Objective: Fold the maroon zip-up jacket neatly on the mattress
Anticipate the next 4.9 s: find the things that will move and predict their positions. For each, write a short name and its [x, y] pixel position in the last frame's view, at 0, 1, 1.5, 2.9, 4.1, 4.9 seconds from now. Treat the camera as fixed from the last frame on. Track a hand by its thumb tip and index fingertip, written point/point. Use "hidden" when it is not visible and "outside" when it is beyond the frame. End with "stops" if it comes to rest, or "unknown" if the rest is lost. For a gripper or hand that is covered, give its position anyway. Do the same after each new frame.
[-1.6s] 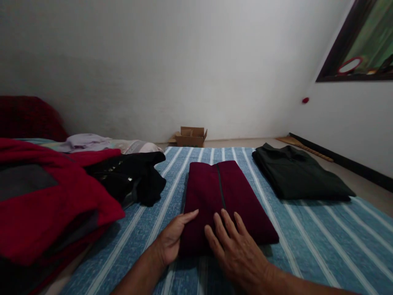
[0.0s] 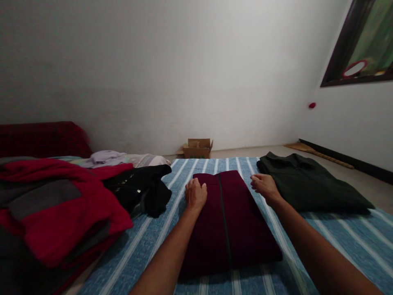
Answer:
left hand: [203, 184]/[198, 181] [198, 183]/[196, 182] [200, 183]/[200, 179] [226, 191]/[223, 179] [227, 181]/[224, 181] [226, 181]/[220, 181]

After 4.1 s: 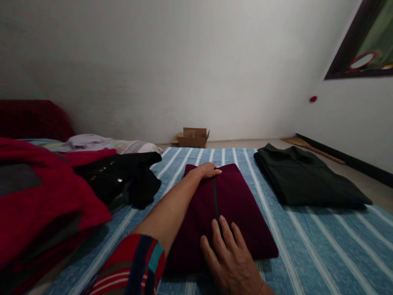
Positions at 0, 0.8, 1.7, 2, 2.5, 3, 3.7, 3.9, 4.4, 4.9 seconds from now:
maroon zip-up jacket: [219, 208] [217, 208] [330, 246] hidden hidden outside outside outside [258, 292] [230, 269]
right hand: [207, 259]/[202, 239] [206, 253]/[202, 238] [272, 289]/[265, 266] unknown

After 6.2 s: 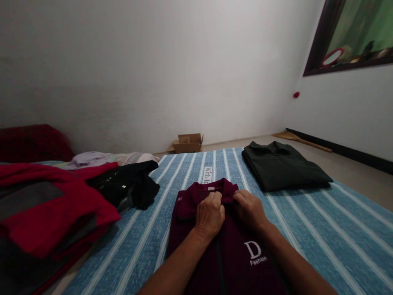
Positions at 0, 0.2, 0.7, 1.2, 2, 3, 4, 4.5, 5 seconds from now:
maroon zip-up jacket: [222, 238] [222, 239] [222, 244] [223, 242] [223, 242] [221, 243] stops
left hand: [218, 206]/[222, 204] [217, 207]/[224, 205] [218, 208]/[226, 206] [219, 211]/[229, 210] [223, 211]/[224, 199] [223, 214]/[227, 217] [226, 215]/[228, 210] [226, 211]/[226, 210] [224, 213]/[223, 203]
right hand: [236, 200]/[234, 203] [235, 202]/[234, 207] [236, 203]/[236, 208] [230, 212]/[240, 212] [230, 214]/[241, 209] [232, 197]/[225, 202] [232, 203]/[227, 207] [230, 205]/[228, 204] [232, 209]/[227, 210]

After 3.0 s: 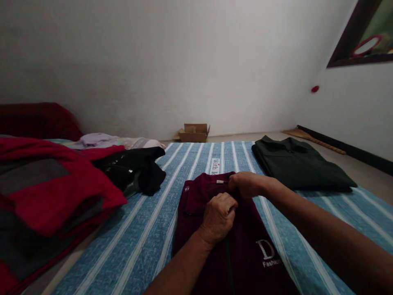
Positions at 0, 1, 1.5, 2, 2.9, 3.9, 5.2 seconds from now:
maroon zip-up jacket: [228, 238] [228, 240] [229, 240] [229, 240] [230, 243] [228, 245] [224, 244]
left hand: [232, 209]/[236, 212] [236, 209]/[238, 205] [236, 205]/[236, 204] [233, 207]/[233, 197] [235, 207]/[233, 190] [196, 195]/[206, 197] [200, 187]/[205, 192]
right hand: [242, 191]/[234, 196] [242, 198]/[236, 201] [240, 200]/[237, 199] [241, 204]/[236, 204] [239, 205]/[236, 204] [240, 200]/[233, 203] [220, 205]/[213, 201]

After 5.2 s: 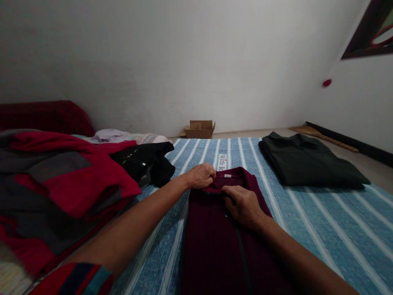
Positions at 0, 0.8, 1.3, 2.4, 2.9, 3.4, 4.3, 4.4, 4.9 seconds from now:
left hand: [209, 180]/[213, 184] [216, 170]/[220, 173] [222, 168]/[221, 170] [213, 189]/[225, 188] [215, 188]/[224, 184] [212, 191]/[217, 187] [217, 191]/[215, 195] [218, 191]/[216, 195] [216, 196]/[217, 201]
right hand: [228, 197]/[221, 193] [231, 196]/[224, 199] [229, 195]/[220, 196] [231, 196]/[221, 194] [227, 197]/[223, 194] [228, 193]/[227, 197] [230, 193]/[229, 198] stops

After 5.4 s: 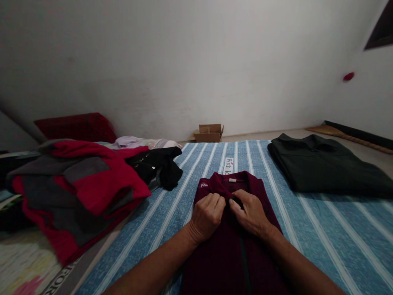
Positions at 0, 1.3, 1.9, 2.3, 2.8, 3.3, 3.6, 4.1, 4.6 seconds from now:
left hand: [224, 202]/[223, 208] [221, 193]/[222, 194] [214, 182]/[217, 184] [215, 177]/[218, 180] [209, 173]/[216, 172] [201, 183]/[202, 183] [199, 183]/[201, 182] [214, 198]/[208, 186] [224, 208]/[221, 190]

